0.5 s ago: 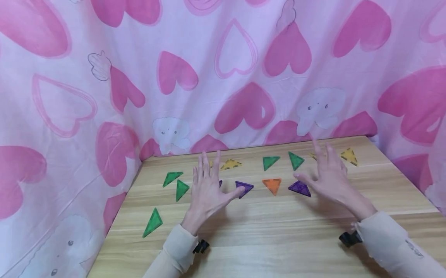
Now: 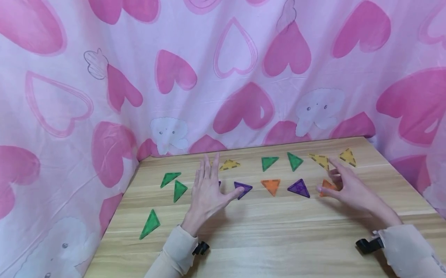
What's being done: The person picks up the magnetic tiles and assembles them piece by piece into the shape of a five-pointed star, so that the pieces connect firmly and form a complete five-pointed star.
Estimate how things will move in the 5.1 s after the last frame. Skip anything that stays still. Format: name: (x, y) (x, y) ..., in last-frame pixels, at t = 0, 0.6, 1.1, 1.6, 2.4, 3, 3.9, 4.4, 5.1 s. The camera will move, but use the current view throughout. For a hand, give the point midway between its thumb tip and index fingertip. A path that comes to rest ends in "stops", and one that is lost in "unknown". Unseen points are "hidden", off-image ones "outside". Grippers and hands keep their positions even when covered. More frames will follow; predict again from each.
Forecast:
purple triangle tile: (299, 188) (299, 188) (299, 188) (299, 188) (305, 189) (306, 190) (307, 191) (306, 189) (306, 188)
left hand: (231, 171) (250, 177) (282, 185) (298, 193) (303, 196) (304, 190) (310, 196) (269, 176) (272, 189)
right hand: (327, 173) (323, 188) (321, 187) (320, 187) (318, 190) stops

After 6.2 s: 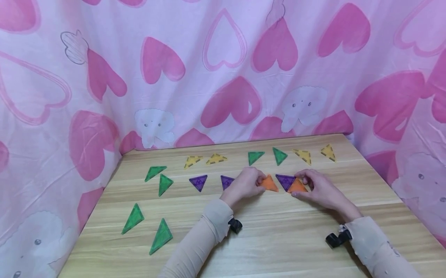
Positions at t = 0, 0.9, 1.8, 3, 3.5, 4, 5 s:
purple triangle tile: (226, 181) (226, 181) (226, 181) (240, 197) (255, 209) (278, 215) (286, 213)
left hand: (267, 184) (271, 187) (242, 178) (237, 199) (252, 211) (276, 217) (283, 218)

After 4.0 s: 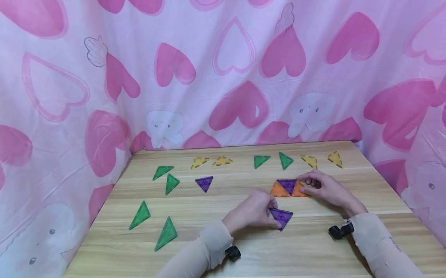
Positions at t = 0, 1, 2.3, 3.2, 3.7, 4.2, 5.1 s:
purple triangle tile: (282, 217) (290, 217) (304, 203) stops
purple triangle tile: (204, 183) (204, 183) (204, 183) (204, 183) (205, 182) (214, 189) (237, 203)
left hand: (280, 221) (288, 222) (296, 205) (208, 177) (206, 186) (214, 194) (233, 207)

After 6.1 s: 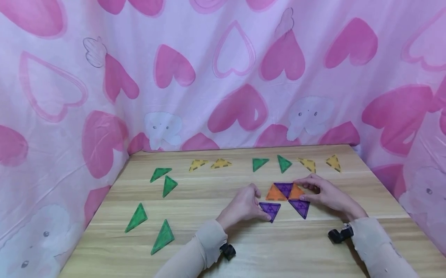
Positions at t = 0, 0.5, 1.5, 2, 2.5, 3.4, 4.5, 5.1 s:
left hand: (267, 209) (271, 207) (271, 199) (271, 199) (271, 199) (271, 200) (314, 171) (315, 174)
right hand: (299, 190) (298, 191) (317, 172) (342, 166) (340, 168) (336, 171) stops

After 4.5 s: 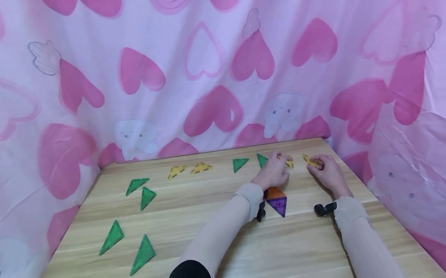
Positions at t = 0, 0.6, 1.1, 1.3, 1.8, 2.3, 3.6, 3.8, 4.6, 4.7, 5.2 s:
yellow triangle tile: (311, 161) (310, 161) (310, 161) (311, 161) (311, 161) (309, 163) (302, 165) stops
left hand: (292, 166) (293, 169) (295, 169) (294, 169) (290, 170) (290, 168) (291, 159) (271, 161) (233, 171) (233, 171) (235, 166)
right hand: (312, 164) (312, 163) (312, 164) (313, 162) (318, 159) (316, 162) (301, 166) (300, 166) (307, 155) (304, 153) (273, 159)

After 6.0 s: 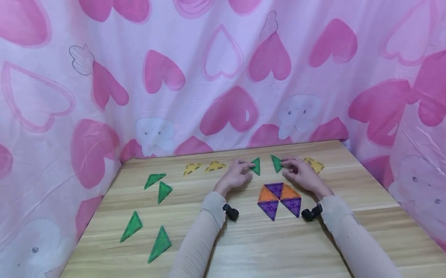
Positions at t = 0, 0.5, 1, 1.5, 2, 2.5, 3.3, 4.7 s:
left hand: (254, 170) (253, 168) (258, 170) (261, 171) (263, 171) (243, 168) (189, 167) (190, 175)
right hand: (283, 169) (284, 167) (279, 170) (277, 171) (277, 171) (278, 170) (280, 168) (226, 165)

